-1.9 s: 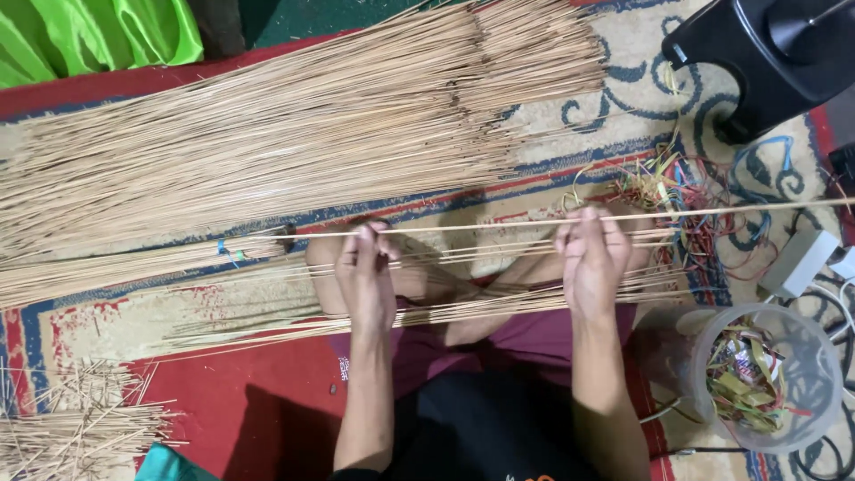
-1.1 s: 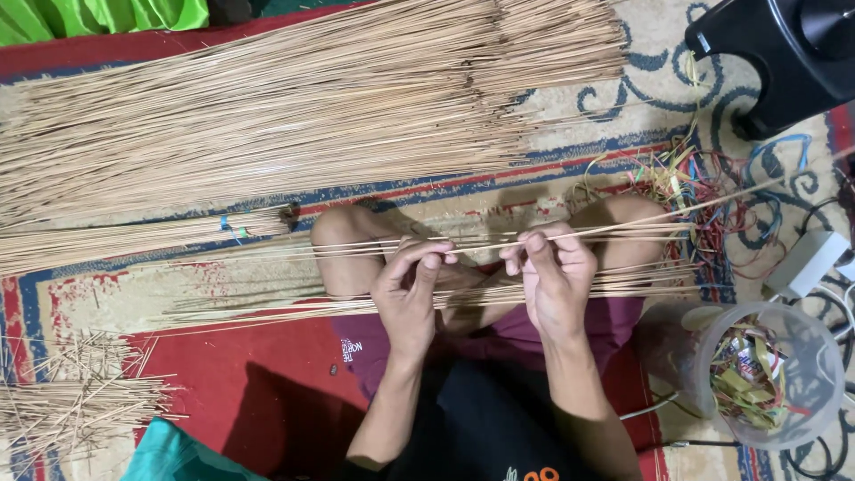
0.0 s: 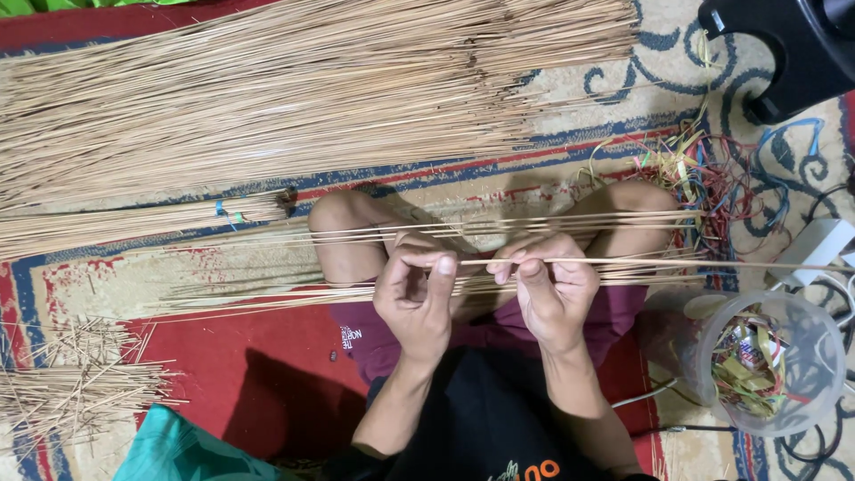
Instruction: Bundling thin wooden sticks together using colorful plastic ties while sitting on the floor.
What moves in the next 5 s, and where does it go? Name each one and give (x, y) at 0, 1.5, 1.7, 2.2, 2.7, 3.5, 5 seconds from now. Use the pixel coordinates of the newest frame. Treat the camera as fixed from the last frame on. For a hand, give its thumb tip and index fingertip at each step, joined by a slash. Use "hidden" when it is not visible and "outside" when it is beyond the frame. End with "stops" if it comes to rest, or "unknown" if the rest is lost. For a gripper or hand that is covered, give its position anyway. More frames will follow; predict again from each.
long thin wooden stick: (641, 262) (627, 243) (624, 248) (619, 239) (582, 237) (560, 251) (487, 238)
left hand: (448, 254)/(444, 259) (464, 242)/(478, 247) (437, 239)/(452, 252) (445, 239)/(459, 252) (440, 234)/(464, 237) (441, 228)/(466, 250) (449, 230)/(465, 235)
right hand: (530, 264)/(515, 261) (517, 238)/(511, 225) (513, 238)/(510, 224) (524, 233)/(521, 217) (525, 233)/(521, 212) (518, 237)/(516, 220) (519, 229)/(517, 210)

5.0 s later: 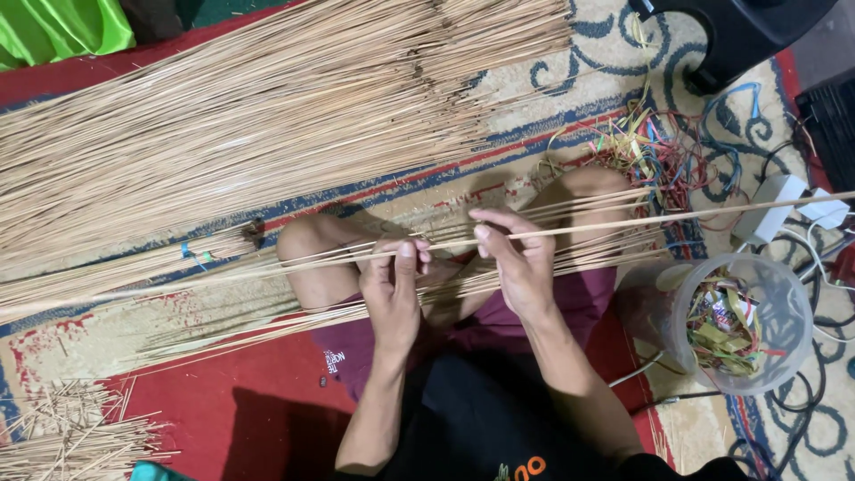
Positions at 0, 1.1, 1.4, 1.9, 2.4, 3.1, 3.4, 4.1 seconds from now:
long thin wooden stick: (448, 244) (426, 233) (431, 235) (382, 245) (365, 258) (376, 251) (358, 268) (369, 266)
left hand: (408, 242)/(426, 245) (374, 231)/(383, 235) (392, 232)/(402, 240) (388, 234)/(399, 241) (393, 247)/(413, 244) (348, 252)/(371, 255) (411, 243)/(420, 237) (387, 258)/(408, 257)
right hand: (477, 231)/(474, 213) (493, 214)/(495, 183) (487, 222)/(489, 196) (505, 221)/(496, 204) (504, 227)/(486, 230) (501, 241)/(485, 223) (515, 223)/(493, 228) (477, 246)/(471, 250)

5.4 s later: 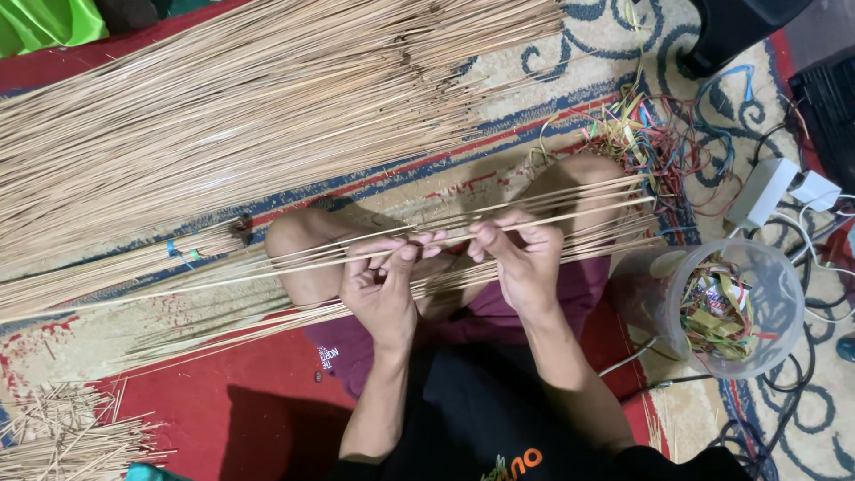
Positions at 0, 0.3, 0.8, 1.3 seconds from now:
long thin wooden stick: (321, 263) (315, 264) (283, 263) (266, 261)
left hand: (415, 241)/(402, 242) (428, 247)/(393, 252) (408, 236)/(380, 238) (371, 237)/(357, 234)
right hand: (480, 230)/(480, 230) (469, 243)/(466, 237) (510, 220)/(495, 226) (548, 205)/(522, 209)

